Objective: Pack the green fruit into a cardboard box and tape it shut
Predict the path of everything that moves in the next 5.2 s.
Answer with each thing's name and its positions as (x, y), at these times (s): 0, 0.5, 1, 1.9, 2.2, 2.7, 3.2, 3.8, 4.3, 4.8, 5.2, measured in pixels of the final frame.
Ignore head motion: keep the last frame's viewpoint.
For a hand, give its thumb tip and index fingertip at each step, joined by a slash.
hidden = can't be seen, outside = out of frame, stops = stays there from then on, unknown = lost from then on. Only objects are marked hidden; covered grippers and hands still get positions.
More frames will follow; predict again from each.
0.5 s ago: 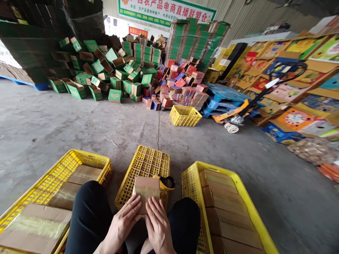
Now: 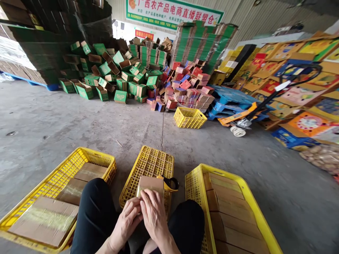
left hand: (142, 214)/(145, 207) (142, 214)/(146, 207) (141, 216)/(145, 203) (148, 216)/(158, 199) (151, 213)/(157, 196) (156, 212)/(158, 190) (160, 215)/(160, 190) (157, 214)/(160, 192) (140, 221)/(144, 202) (136, 215)/(139, 197) (138, 215)/(140, 198)
right hand: (144, 200)/(138, 190) (143, 196)/(138, 186) (150, 211)/(147, 197) (163, 208)/(159, 197) (160, 195)/(158, 186) (160, 202)/(158, 190) (161, 209)/(160, 194) (156, 215)/(157, 199) (145, 216)/(149, 200) (134, 203)/(136, 187) (144, 216)/(144, 197)

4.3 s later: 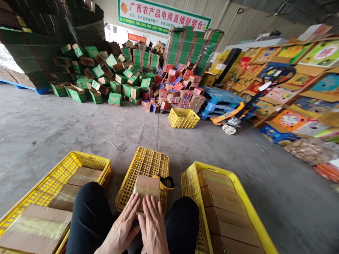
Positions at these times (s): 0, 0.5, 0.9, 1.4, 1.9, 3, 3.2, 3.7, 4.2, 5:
small taped brown cardboard box: (147, 193) (146, 194) (147, 194) (146, 196) (136, 195) (133, 198) (141, 197) stops
left hand: (137, 220)/(140, 201) (132, 214)/(135, 196) (134, 213)/(136, 197) (134, 205)/(136, 196) (125, 198)/(126, 186) (113, 196)/(110, 186) (121, 193)/(121, 187) (126, 204)/(124, 190) (134, 213)/(136, 200) (123, 212)/(123, 199)
right hand: (141, 214)/(144, 198) (129, 202)/(132, 186) (139, 214)/(140, 196) (162, 209)/(158, 197) (150, 199)/(147, 187) (153, 208)/(154, 196) (158, 204)/(160, 198) (151, 209)/(158, 197) (138, 211)/(144, 198) (149, 214)/(157, 200)

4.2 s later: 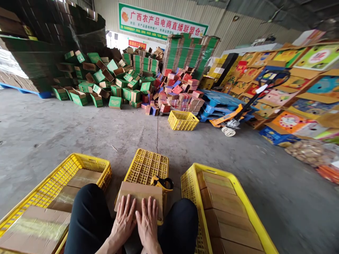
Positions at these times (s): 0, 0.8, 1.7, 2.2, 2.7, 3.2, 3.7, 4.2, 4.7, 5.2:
left hand: (133, 214)/(135, 200) (122, 213)/(122, 199) (131, 207)/(134, 194) (133, 202)/(135, 190) (130, 200)/(127, 188) (138, 204)/(145, 193) (131, 214)/(133, 200) (131, 216)/(136, 203) (124, 213)/(124, 200) (116, 214)/(122, 200)
right hand: (137, 212)/(143, 199) (147, 214)/(156, 201) (133, 205)/(136, 192) (140, 201)/(142, 191) (148, 204)/(156, 193) (140, 202)/(144, 192) (138, 210)/(141, 197) (133, 216)/(136, 203) (139, 214)/(146, 200) (121, 211)/(126, 196)

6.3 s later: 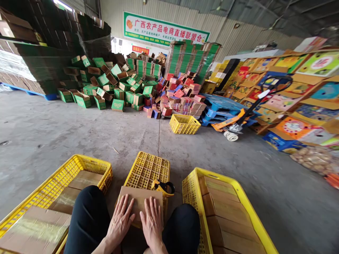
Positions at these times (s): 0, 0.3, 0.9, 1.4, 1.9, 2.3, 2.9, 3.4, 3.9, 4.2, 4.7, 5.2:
left hand: (132, 212)/(135, 199) (138, 212)/(143, 201) (143, 218)/(145, 202) (156, 224)/(158, 206) (156, 225)/(158, 206) (156, 222)/(156, 204) (127, 217)/(127, 201) (128, 215)/(125, 199) (129, 222)/(132, 208) (121, 218)/(123, 205) (124, 214)/(125, 204) (119, 207)/(124, 197)

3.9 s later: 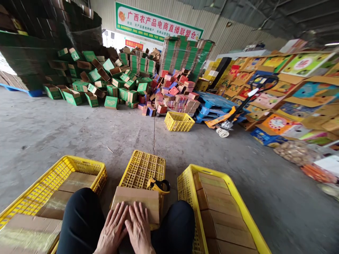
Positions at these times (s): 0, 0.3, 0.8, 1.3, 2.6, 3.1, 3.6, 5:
small taped brown cardboard box: (136, 205) (136, 205) (136, 206) (137, 205) (137, 205) (143, 204) (132, 202) (144, 202)
left hand: (125, 222)/(128, 208) (117, 219)/(118, 205) (119, 214)/(121, 204) (114, 208)/(119, 197) unknown
right hand: (127, 219)/(130, 205) (145, 213)/(152, 199) (133, 211)/(144, 197) (113, 212)/(113, 196) (156, 216)/(159, 201) (140, 215)/(146, 198) (116, 217)/(116, 202) (148, 219)/(156, 203)

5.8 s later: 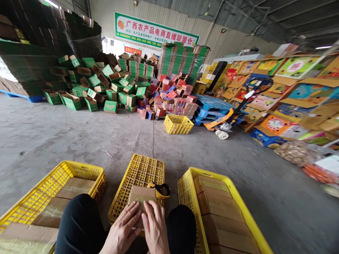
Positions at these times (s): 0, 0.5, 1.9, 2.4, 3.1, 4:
left hand: (140, 228)/(142, 210) (141, 210)/(144, 198) (141, 210)/(143, 196) (139, 210)/(137, 193) (138, 219)/(138, 209) (131, 225)/(135, 211)
right hand: (145, 213)/(144, 201) (147, 208)/(142, 199) (143, 208)/(142, 196) (149, 210)/(146, 199) (145, 213)/(140, 214) (128, 206)/(125, 198)

